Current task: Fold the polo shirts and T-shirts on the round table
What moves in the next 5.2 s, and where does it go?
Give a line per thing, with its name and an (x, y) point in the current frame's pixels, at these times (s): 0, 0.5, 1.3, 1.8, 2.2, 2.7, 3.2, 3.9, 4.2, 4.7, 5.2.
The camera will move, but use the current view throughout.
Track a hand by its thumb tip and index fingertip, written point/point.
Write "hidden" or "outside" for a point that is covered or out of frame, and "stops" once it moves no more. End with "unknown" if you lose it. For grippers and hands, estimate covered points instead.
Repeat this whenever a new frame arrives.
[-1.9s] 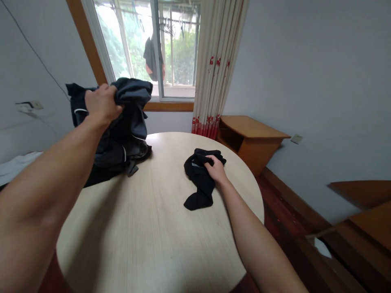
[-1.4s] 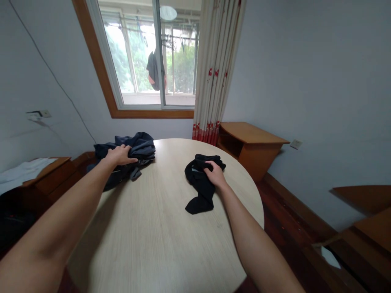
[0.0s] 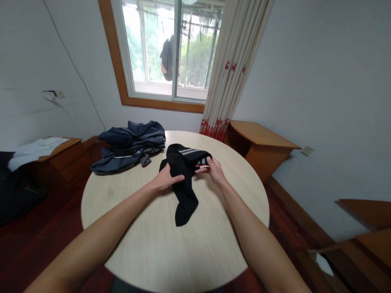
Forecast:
black polo shirt with striped sleeve: (185, 175) (188, 170) (182, 171) (181, 194) (181, 197) (191, 205) (184, 213) (182, 196) (182, 197) (177, 215) (187, 209)
left hand: (185, 177)/(180, 162) (169, 175)/(174, 163) (150, 149)/(155, 152) (178, 182)/(176, 168) (176, 179)/(175, 176) (171, 197)/(169, 192) (184, 187)/(188, 176) (160, 156)/(161, 157) (174, 183)/(175, 174) (162, 182)/(155, 181) (153, 173)/(149, 173)
right hand: (206, 157)/(201, 159) (243, 154)/(236, 154) (238, 151)/(230, 153) (203, 175)/(204, 167) (216, 174)/(211, 171) (219, 165)/(215, 163) (197, 174)/(196, 169) (215, 165)/(215, 165) (207, 169)/(208, 171) (214, 176)/(212, 168) (243, 170)/(244, 163)

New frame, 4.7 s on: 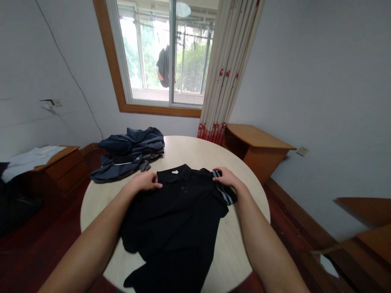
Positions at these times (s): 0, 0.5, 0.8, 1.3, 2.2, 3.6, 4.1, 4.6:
black polo shirt with striped sleeve: (178, 221) (188, 215) (189, 213) (189, 215) (191, 210) (195, 185) (195, 177) (195, 177)
left hand: (163, 188)/(155, 187) (153, 179)/(149, 180) (136, 158)/(135, 159) (176, 188)/(170, 179) (177, 183)/(171, 168) (188, 155)/(186, 150) (178, 182)/(180, 174) (165, 185)/(168, 184)
right hand: (213, 180)/(211, 172) (242, 173)/(243, 165) (228, 169)/(226, 163) (203, 175)/(204, 169) (207, 169)/(211, 162) (195, 154)/(200, 152) (201, 173)/(203, 168) (220, 184)/(219, 181)

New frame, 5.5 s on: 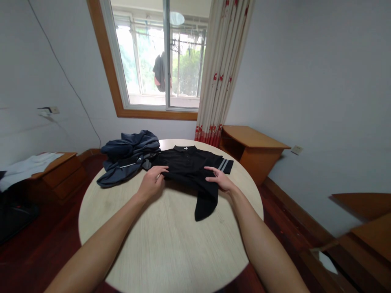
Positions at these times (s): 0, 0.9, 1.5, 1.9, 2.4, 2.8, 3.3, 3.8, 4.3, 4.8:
black polo shirt with striped sleeve: (189, 171) (188, 169) (184, 178) (182, 207) (187, 206) (188, 204) (193, 205) (194, 211) stops
left hand: (163, 173)/(169, 173) (162, 182)/(170, 175) (114, 164)/(130, 176) (168, 183)/(168, 183) (172, 193)/(171, 180) (184, 193)/(177, 180) (183, 193)/(177, 181) (187, 201)/(178, 187) (159, 173)/(153, 172) (145, 181)/(145, 173)
right hand: (205, 180)/(204, 168) (210, 171)/(208, 169) (250, 160)/(232, 162) (210, 171)/(209, 171) (214, 172)/(216, 169) (209, 163)/(209, 165) (220, 172)/(220, 173) (223, 175)/(223, 174) (221, 169)/(222, 165) (225, 169)/(231, 169)

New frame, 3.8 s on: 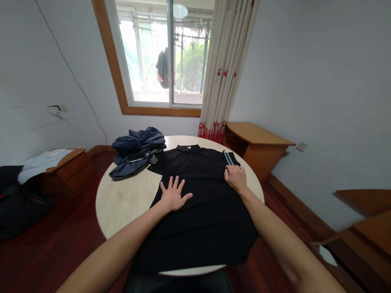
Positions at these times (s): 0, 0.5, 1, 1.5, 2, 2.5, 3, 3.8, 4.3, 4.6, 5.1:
black polo shirt with striped sleeve: (199, 202) (197, 203) (198, 202) (193, 194) (192, 188) (193, 189) (198, 192) (195, 189) (197, 192) (200, 197) (201, 201)
left hand: (193, 193)/(184, 180) (166, 168)/(160, 166) (152, 174)/(152, 167) (180, 160)/(175, 156) (188, 155)/(185, 151) (184, 154)/(180, 150) (167, 161)/(163, 158) (173, 153)/(169, 149) (189, 168)/(187, 162) (190, 179)/(187, 171) (195, 214)/(197, 197)
right hand: (226, 170)/(226, 169) (225, 164)/(226, 161) (228, 164)/(234, 164) (204, 158)/(208, 155) (197, 153)/(200, 149) (205, 153)/(209, 149) (225, 156)/(229, 155) (209, 153)/(214, 151) (201, 163)/(204, 159) (208, 168)/(211, 163) (213, 177)/(213, 171)

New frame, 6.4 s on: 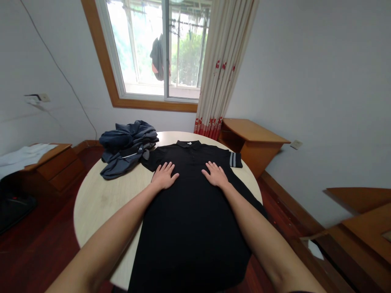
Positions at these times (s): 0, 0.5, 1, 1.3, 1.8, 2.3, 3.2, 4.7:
black polo shirt with striped sleeve: (192, 203) (192, 203) (191, 201) (190, 201) (190, 200) (189, 196) (187, 197) (187, 199)
left hand: (178, 173)/(175, 165) (160, 157)/(160, 159) (157, 162)/(148, 158) (156, 157)/(154, 155) (170, 149)/(169, 152) (173, 154)/(167, 149) (168, 154)/(162, 150) (170, 162)/(166, 157)

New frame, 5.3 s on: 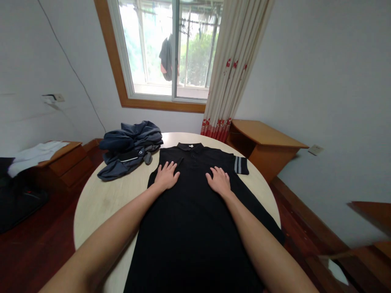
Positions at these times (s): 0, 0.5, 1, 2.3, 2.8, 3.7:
black polo shirt with striped sleeve: (193, 208) (198, 205) (197, 204) (190, 195) (191, 193) (192, 197)
left hand: (179, 173)/(177, 165) (180, 173)/(178, 167) (182, 174)/(180, 169) (172, 155)/(166, 150) (180, 152)/(177, 148) (182, 160)/(176, 154)
right hand: (207, 174)/(211, 168) (236, 164)/(244, 163) (236, 158)/(238, 155) (208, 157)/(214, 153) (204, 153)/(208, 149) (205, 160)/(210, 156)

